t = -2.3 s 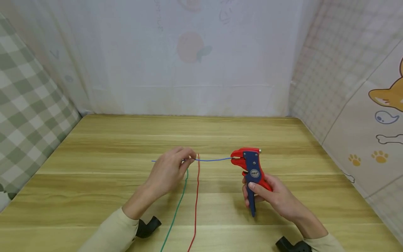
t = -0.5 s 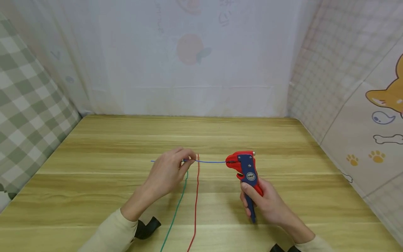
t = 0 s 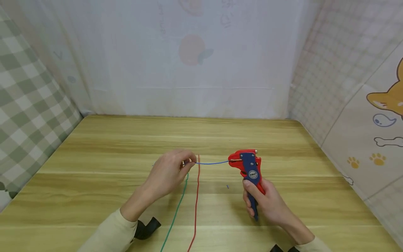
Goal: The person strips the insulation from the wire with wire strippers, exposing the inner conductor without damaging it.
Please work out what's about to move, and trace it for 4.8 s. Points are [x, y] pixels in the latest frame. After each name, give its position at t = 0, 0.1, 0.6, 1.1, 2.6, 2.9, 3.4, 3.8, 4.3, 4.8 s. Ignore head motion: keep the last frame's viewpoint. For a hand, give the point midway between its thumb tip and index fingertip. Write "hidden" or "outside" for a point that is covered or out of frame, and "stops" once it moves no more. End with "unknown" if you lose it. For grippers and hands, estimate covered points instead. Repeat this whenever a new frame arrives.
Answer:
blue wire: [195, 163] [195, 164] [194, 167] [215, 186] [217, 193] stops
red wire: [196, 204] [196, 204] [196, 204] [196, 204] [196, 204] [196, 205] [197, 206] [190, 209] [187, 208] [180, 203]
red and blue wire stripper: [253, 177] [254, 176] [266, 169] [265, 169] [262, 171] stops
left hand: [197, 165] [196, 166] [198, 170] [218, 185] [202, 182] [197, 195] [196, 196] [196, 193] [193, 191] [193, 186]
right hand: [248, 186] [249, 185] [259, 173] [258, 174] [255, 177] stops

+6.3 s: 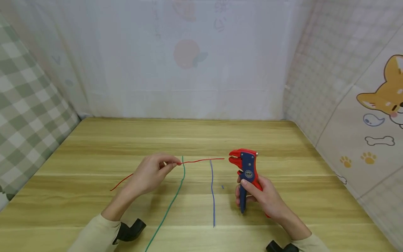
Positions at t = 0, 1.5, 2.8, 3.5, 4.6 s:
right hand: [243, 182] [242, 191] [241, 191] [239, 193] [241, 195]

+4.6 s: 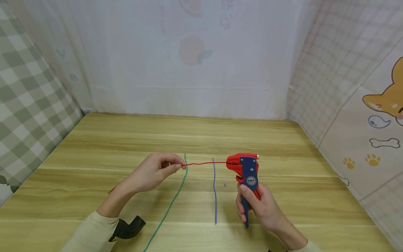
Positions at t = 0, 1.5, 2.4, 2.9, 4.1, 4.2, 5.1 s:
red wire: [171, 166] [170, 165] [169, 167] [162, 167] [187, 202] [186, 203] [193, 203]
red and blue wire stripper: [251, 183] [249, 184] [252, 180] [254, 178] [258, 173] stops
left hand: [186, 168] [182, 167] [182, 170] [179, 168] [199, 184] stops
right hand: [243, 193] [242, 193] [246, 191] [247, 185] [252, 179] stops

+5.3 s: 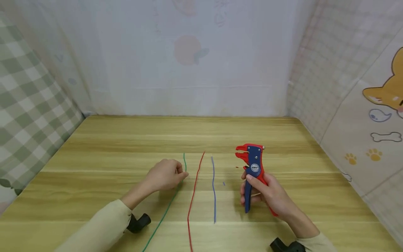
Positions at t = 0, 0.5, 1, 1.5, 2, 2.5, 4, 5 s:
green wire: [170, 204] [169, 204] [157, 187] [168, 163] [175, 163] [176, 165] [175, 166] [167, 165]
red and blue wire stripper: [254, 172] [252, 172] [252, 173] [251, 175] [250, 179] [252, 181] [253, 178] [255, 176]
left hand: [187, 181] [181, 187] [177, 167] [187, 162] [189, 164] [190, 166] [189, 167] [184, 166]
right hand: [249, 178] [247, 179] [246, 180] [244, 181] [243, 187] [245, 189] [248, 189] [249, 183]

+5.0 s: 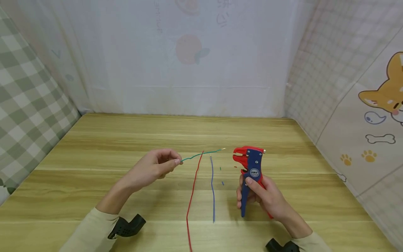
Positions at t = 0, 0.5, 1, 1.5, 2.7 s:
green wire: [167, 165] [168, 188] [172, 202] stops
red and blue wire stripper: [254, 176] [257, 172] [255, 173] [255, 171] [262, 184]
left hand: [183, 165] [183, 173] [188, 184] [189, 185] [177, 164]
right hand: [248, 183] [251, 178] [250, 179] [254, 170] [265, 186]

